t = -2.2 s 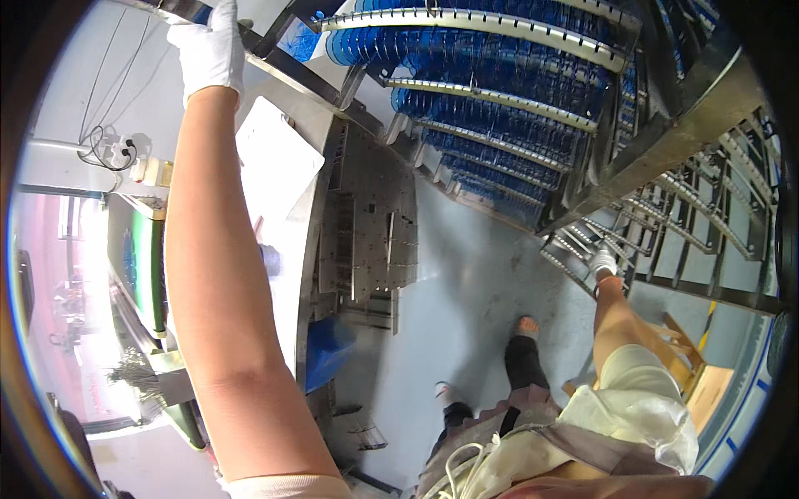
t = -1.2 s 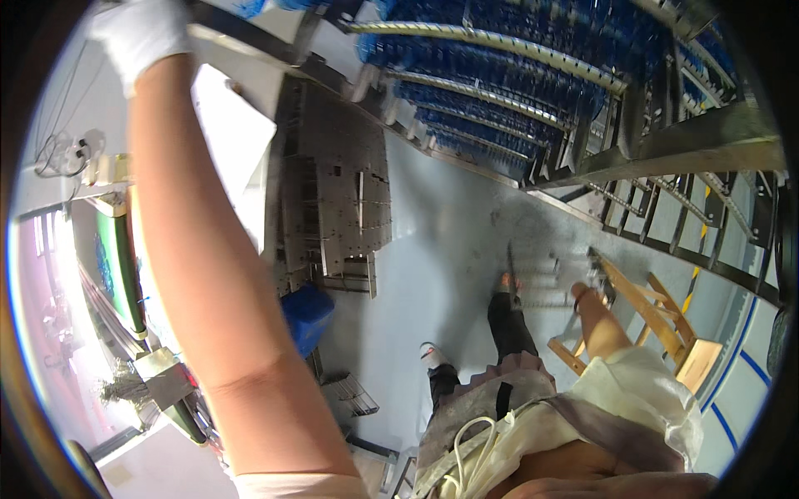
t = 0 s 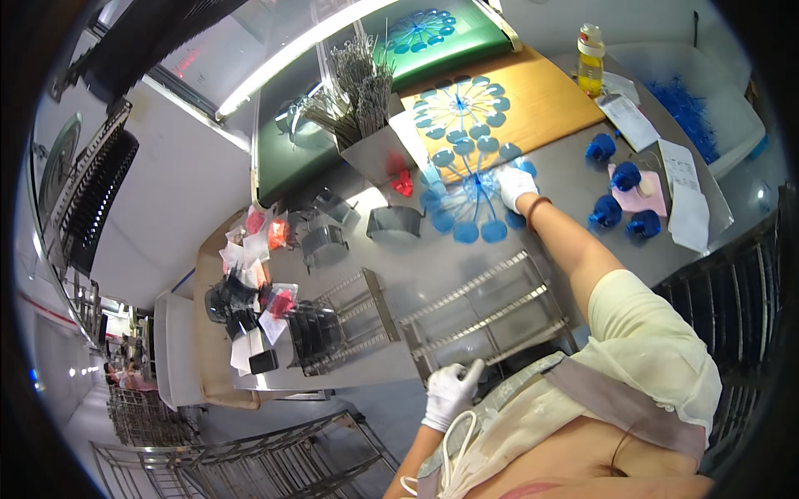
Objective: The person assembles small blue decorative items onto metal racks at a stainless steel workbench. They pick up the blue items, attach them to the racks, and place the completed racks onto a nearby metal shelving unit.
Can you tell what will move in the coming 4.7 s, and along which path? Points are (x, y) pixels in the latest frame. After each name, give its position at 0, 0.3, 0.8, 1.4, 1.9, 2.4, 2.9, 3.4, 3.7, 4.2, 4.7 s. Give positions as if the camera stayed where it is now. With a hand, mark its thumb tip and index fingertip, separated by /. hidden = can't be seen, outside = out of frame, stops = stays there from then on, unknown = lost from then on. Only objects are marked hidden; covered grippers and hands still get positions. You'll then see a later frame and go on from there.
slotted steel lens rack: (482, 319) (507, 287) (499, 259) (528, 283) stops
wheel of blue lenses: (478, 193) (487, 173) (460, 105) (464, 198) (409, 333) (357, 383) (481, 301) (424, 256) (474, 260) (456, 413) (454, 456)
wheel of blue lenses: (461, 110) (461, 110) (460, 109) (464, 197) (408, 339) (357, 384) (483, 306) (425, 259) (475, 263) (456, 413) (447, 446)
stack of blue lenses: hidden hidden hidden hidden hidden hidden hidden hidden hidden (497, 359) (528, 303)
left hand: (471, 385)/(478, 360) (495, 357)/(503, 327) (493, 330)/(494, 294) (486, 211)/(461, 194) (416, 353)/(395, 284) (366, 401)/(343, 339) (476, 314)/(476, 277) (475, 282)/(420, 230) (496, 290)/(457, 240) (466, 454)/(464, 390) (456, 488)/(444, 427)
right hand: (499, 182)/(498, 180) (515, 164)/(514, 162) (471, 113)/(471, 118) (506, 215)/(519, 218) (438, 337)/(453, 338) (364, 380)/(392, 369) (459, 369)/(447, 359) (471, 319)/(460, 300) (457, 316)/(449, 290) (479, 372)/(454, 356) (505, 324)/(532, 271)

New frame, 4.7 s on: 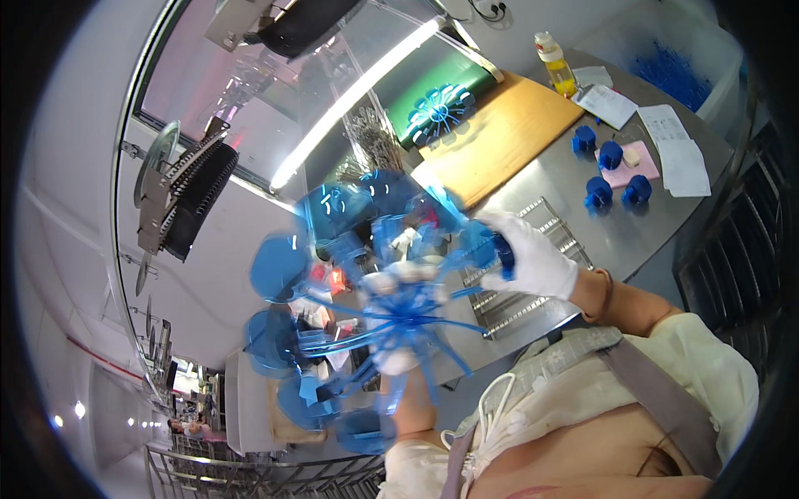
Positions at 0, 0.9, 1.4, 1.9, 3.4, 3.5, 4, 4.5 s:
wheel of blue lenses: (406, 318) (462, 385) (456, 349) (462, 363) (490, 311) (484, 323) (493, 281) (500, 246)
wheel of blue lenses: (406, 318) (462, 385) (456, 349) (462, 363) (490, 311) (484, 323) (493, 281) (500, 246)
stack of blue lenses: (497, 253) (523, 328) (486, 279) (492, 291) (506, 377) (512, 382) (504, 361) (536, 302)
left hand: (419, 365)/(393, 286) (445, 395)/(470, 357) (473, 389)/(485, 324) (447, 402)/(475, 340) (504, 320)/(507, 315) (490, 340)/(500, 325) (503, 289)/(512, 275) (507, 251)/(517, 216)
right hand: (487, 276)/(488, 226) (508, 347)/(490, 355) (485, 281)/(479, 255) (489, 285)/(459, 261) (515, 383)/(497, 396) (529, 397)/(506, 397) (511, 355)/(492, 369) (536, 301)/(512, 300)

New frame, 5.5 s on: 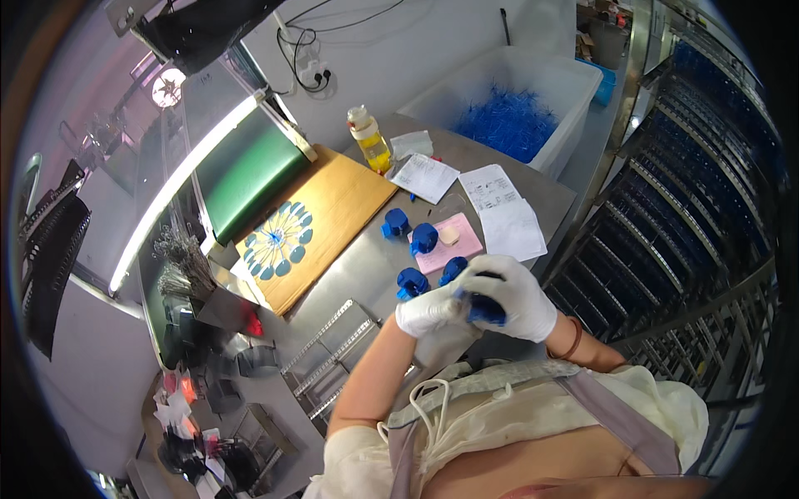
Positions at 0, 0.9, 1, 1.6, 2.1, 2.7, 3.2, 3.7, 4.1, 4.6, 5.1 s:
slotted steel lens rack: (340, 362) (340, 362) (340, 362) (340, 362) (340, 362) (340, 362) (340, 362) (340, 362) (340, 362) (346, 367) (370, 399)
stack of blue lenses: (484, 308) (289, 393) (276, 371) (276, 367) (291, 355) (302, 340) (306, 329) (287, 339) (294, 377) stops
thin metal rod: hidden hidden hidden hidden hidden hidden hidden hidden hidden (170, 284) (182, 394)
left hand: (471, 311)/(486, 295) (314, 401)/(277, 385) (292, 407)/(267, 395) (314, 415)/(316, 404) (318, 399)/(296, 383) (312, 367)/(294, 335) (311, 366)/(291, 331) (332, 335)/(314, 310) (227, 284)/(209, 276) (151, 277)/(148, 275) (138, 419)/(139, 416)
right hand: (478, 311)/(467, 284) (300, 392)/(283, 375) (287, 372)/(275, 360) (285, 373)/(267, 356) (323, 326)/(313, 302) (312, 318)/(307, 308) (348, 312)/(327, 293) (337, 331)/(312, 310) (339, 322)/(325, 305) (360, 392)/(382, 380) (413, 416)/(428, 401)

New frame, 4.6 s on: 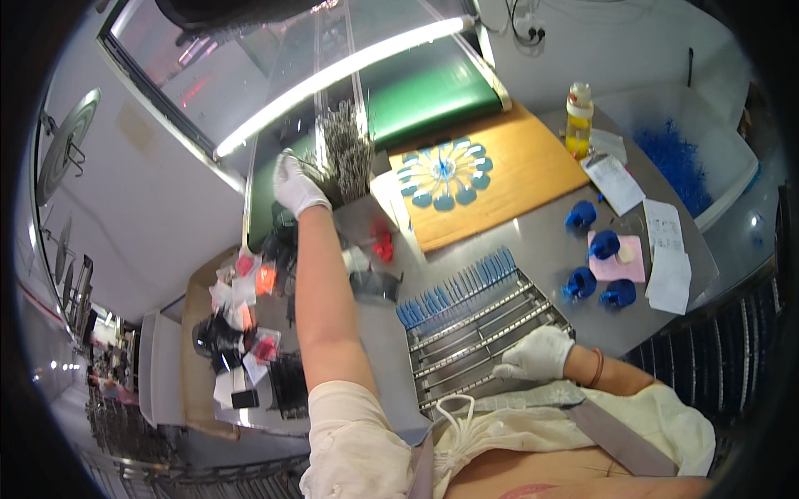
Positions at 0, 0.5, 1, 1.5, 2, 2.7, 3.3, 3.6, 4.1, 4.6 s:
slotted steel lens rack: (484, 339) (479, 377) (479, 364) (482, 361) (488, 374) (492, 376) (492, 376) (492, 376) (492, 376) (494, 354)
thin metal rod: (312, 172) (281, 306) (266, 162) (248, 243) (381, 446) (374, 401) (383, 408) (410, 398) (439, 354) hidden
left hand: (289, 157)/(285, 152) (205, 322)/(207, 316) (212, 165)/(223, 158) (212, 244)/(215, 231) (343, 457)/(340, 454) (326, 414)/(323, 410) (343, 421)/(338, 421) (391, 410)/(388, 411) (405, 397)/(392, 391) (423, 386)/(412, 373)
right hand: (498, 376)/(518, 369) (521, 414)/(536, 404) (525, 406)/(540, 397) (527, 399)/(539, 392) (525, 391)/(533, 379) (422, 394)/(391, 378) (422, 395)/(391, 379) (420, 398)/(386, 383) (456, 303)/(440, 282) (458, 282)/(453, 271)

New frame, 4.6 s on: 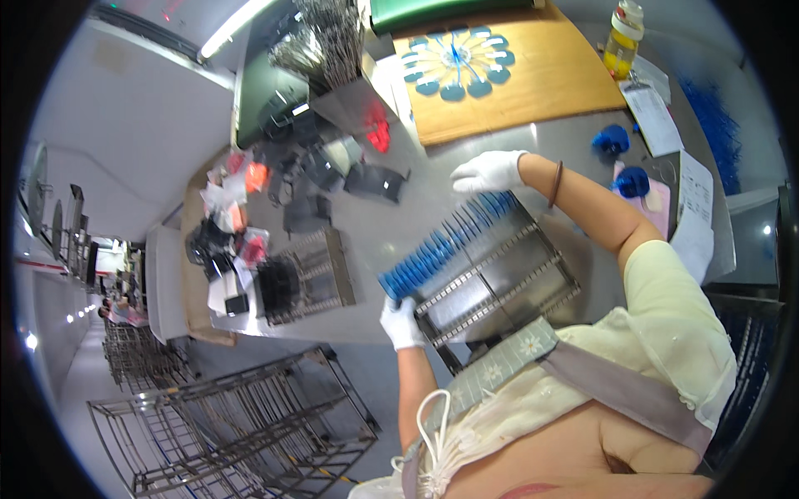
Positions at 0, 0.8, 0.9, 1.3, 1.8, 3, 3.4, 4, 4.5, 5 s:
slotted steel lens rack: (489, 274) (514, 241) (520, 237) (512, 235) (503, 236) stops
wheel of blue lenses: (457, 59) (494, 111) (516, 158) (513, 213) stops
cluster of grey visors on a ring sprue: (295, 122) (295, 122) (295, 122) (295, 122) (294, 112) (294, 129) (204, 159) (195, 246) (194, 268) (242, 287)
left hand: (410, 298)/(400, 281) (433, 229)/(418, 215) (429, 223)/(416, 209) (282, 155)/(279, 156) (269, 140)/(266, 138) (279, 127)/(283, 134) (196, 192)/(204, 186) (199, 257)/(183, 247) (188, 277)/(170, 267) (220, 304)/(206, 273)
right hand: (458, 187)/(455, 171) (523, 119)/(525, 116) (551, 162)/(554, 159) (537, 248)/(546, 242) (329, 283)/(326, 276) (327, 296)/(333, 290) (304, 277)/(298, 261) (218, 261)/(213, 230) (301, 276)/(319, 253) (249, 281)/(244, 241)

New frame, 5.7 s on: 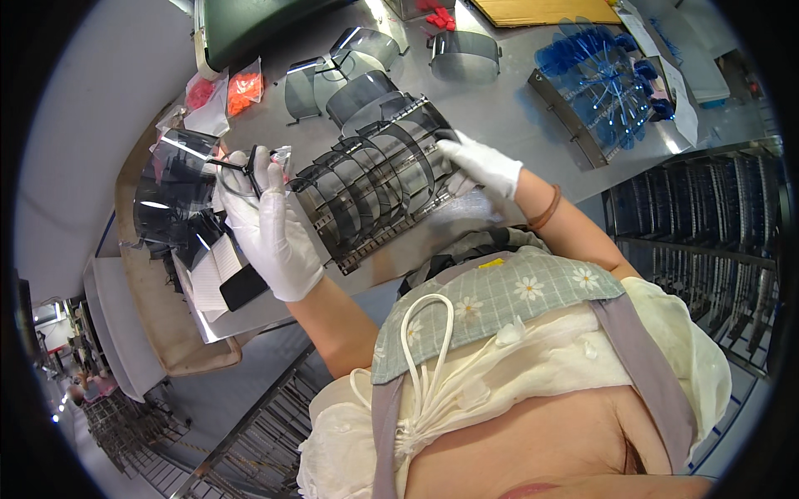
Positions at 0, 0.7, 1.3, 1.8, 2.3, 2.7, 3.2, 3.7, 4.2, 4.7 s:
thin metal rod: hidden hidden hidden hidden hidden outside outside outside (114, 51) (267, 281)
cluster of grey visors on a ring sprue: (250, 168) (351, 244) hidden hidden hidden hidden hidden hidden hidden hidden
steel rack of grey visors: (375, 181) (375, 181) (388, 174) (386, 184) (389, 184) (421, 171) (410, 184) (432, 168) (405, 193) (409, 216)
left hand: (273, 182)/(233, 155) (346, 267)/(374, 230) (203, 264)/(200, 239) (238, 31)/(245, 16) outside outside outside outside (131, 30)/(98, 42) (238, 305)/(230, 301)
right hand: (442, 142)/(435, 140) (438, 206)/(365, 145) (441, 135)/(443, 126) (399, 138)/(400, 90) (462, 170)/(462, 166) (490, 165)/(486, 161) (486, 165)/(484, 160) (480, 170)/(476, 164) (489, 170)/(484, 162) (364, 155)/(350, 125)

